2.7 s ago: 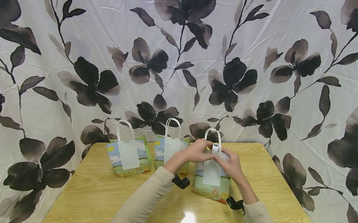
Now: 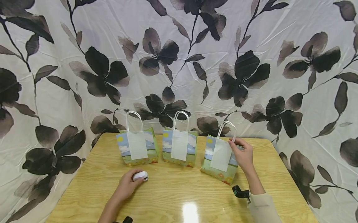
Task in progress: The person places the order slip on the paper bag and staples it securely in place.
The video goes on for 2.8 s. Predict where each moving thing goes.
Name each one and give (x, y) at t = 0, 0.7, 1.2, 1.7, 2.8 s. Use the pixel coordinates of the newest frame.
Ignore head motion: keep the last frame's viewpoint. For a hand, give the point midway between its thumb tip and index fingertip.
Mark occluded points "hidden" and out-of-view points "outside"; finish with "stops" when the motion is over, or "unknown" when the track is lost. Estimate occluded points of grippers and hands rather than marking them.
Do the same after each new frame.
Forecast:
left hand: (140, 173) (136, 173) (185, 177) (203, 168) (203, 160)
right hand: (224, 140) (223, 141) (225, 141) (226, 142) (232, 162)

